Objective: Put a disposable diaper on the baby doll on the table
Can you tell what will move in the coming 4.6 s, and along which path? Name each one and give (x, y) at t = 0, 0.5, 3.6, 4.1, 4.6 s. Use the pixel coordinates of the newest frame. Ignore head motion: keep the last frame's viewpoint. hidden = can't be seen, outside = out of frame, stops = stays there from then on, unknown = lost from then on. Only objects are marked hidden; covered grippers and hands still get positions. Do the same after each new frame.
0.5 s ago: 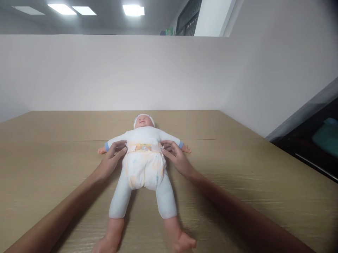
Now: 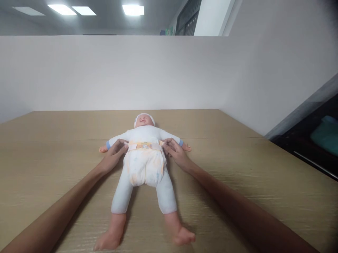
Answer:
baby doll in white outfit: (145, 158) (145, 158) hidden outside outside
white and orange disposable diaper: (145, 164) (146, 166) hidden outside outside

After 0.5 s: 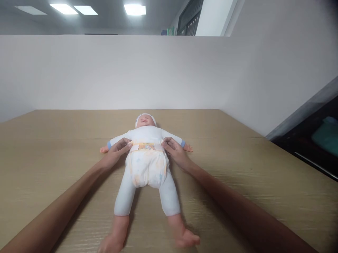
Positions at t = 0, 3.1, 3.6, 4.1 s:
baby doll in white outfit: (147, 159) hidden outside outside
white and orange disposable diaper: (147, 164) hidden outside outside

